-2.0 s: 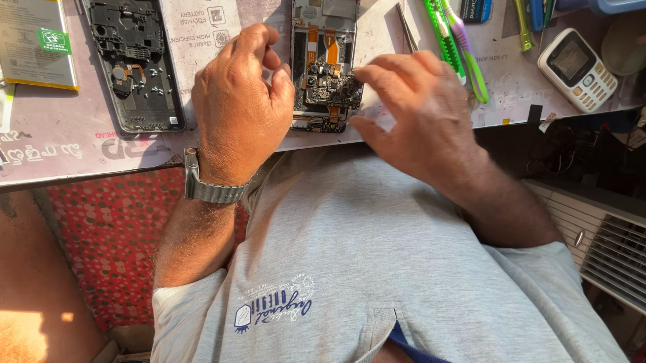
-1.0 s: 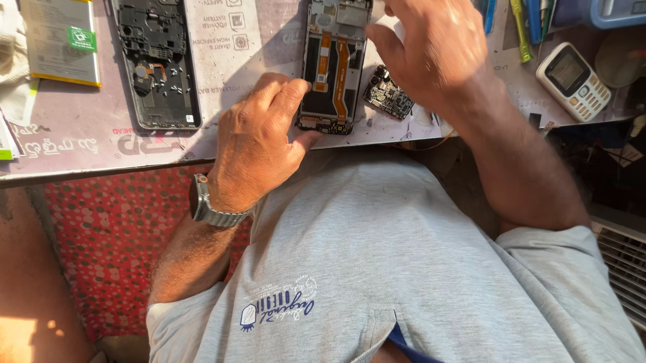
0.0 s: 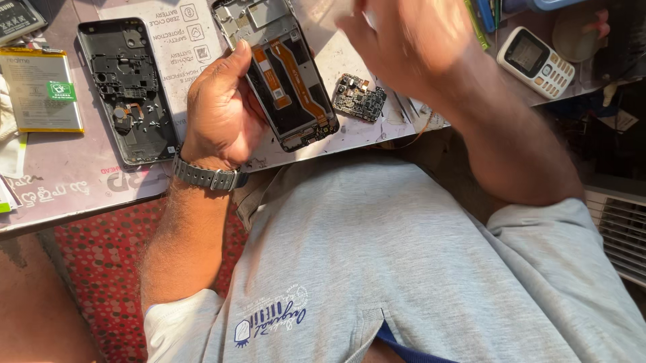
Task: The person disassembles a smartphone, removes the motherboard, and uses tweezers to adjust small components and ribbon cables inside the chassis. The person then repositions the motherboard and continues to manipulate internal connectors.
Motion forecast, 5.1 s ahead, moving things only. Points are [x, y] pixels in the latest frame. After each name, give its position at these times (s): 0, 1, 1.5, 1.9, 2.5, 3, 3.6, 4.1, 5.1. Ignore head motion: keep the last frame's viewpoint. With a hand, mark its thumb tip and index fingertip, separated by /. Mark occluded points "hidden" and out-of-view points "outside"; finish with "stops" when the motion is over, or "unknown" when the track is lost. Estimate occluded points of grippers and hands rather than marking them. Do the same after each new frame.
phone chassis with orange ribbon cables: [278, 69] [300, 54] [302, 54] [303, 55] [301, 49] [303, 52] [300, 50] [295, 47] [287, 47]
metal tweezers: [403, 104] [380, 45] [363, 25] [368, 27] [370, 24] [357, 21] [370, 17] [379, 5] [371, 14]
left hand: [240, 43]/[281, 44] [297, 66]/[305, 45] [301, 64]/[307, 43] [301, 66]/[307, 46] [298, 57]/[305, 35] [299, 59]/[307, 34] [296, 59]/[304, 30] [284, 55]/[306, 21] [266, 46]/[282, 18]
right hand: [360, 37]/[373, 14] [369, 45]/[383, 29] [351, 19]/[361, 10] [353, 21]/[365, 17] [358, 20]/[370, 14] [344, 14]/[356, 9] [358, 9]/[366, 7] outside [385, 72]/[385, 56]

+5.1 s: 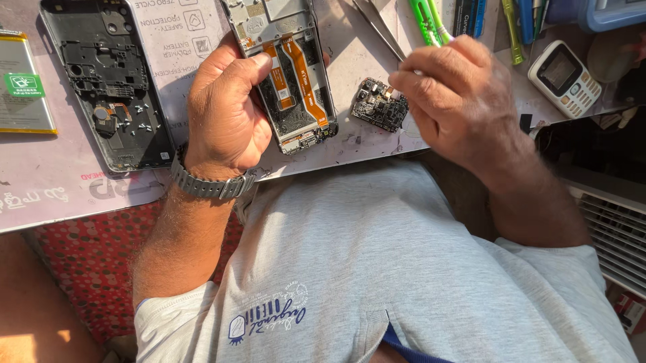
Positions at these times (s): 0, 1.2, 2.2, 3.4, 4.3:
small black motherboard: [381, 105] [311, 36] [301, 32] [307, 38] [303, 33]
phone chassis with orange ribbon cables: [282, 61] [308, 81] [313, 82] stops
left hand: [257, 59]/[276, 24] [267, 55]/[303, 46] [269, 70]/[304, 42] [278, 62]/[306, 45] [280, 60]/[304, 44]
right hand: [391, 93]/[392, 78] [338, 48]/[347, 9] [327, 40]/[336, 15] [321, 45]/[335, 10] [335, 69]/outside

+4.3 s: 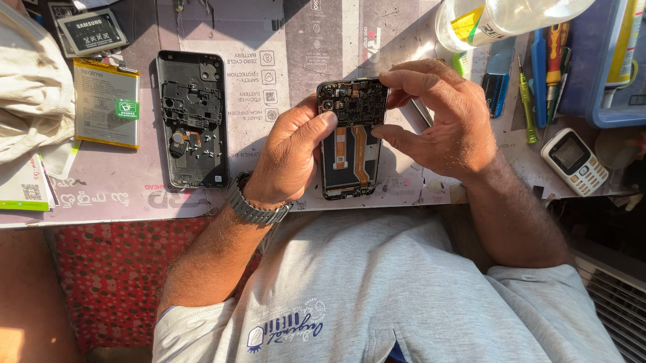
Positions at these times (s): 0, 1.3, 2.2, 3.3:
left hand: [328, 117]/[349, 105] [333, 117]/[349, 107] [341, 102]/[344, 102] [326, 126]/[337, 105]
right hand: [373, 131]/[383, 76] [383, 117]/[381, 72] [375, 107]/[369, 92] [372, 124]/[366, 94]

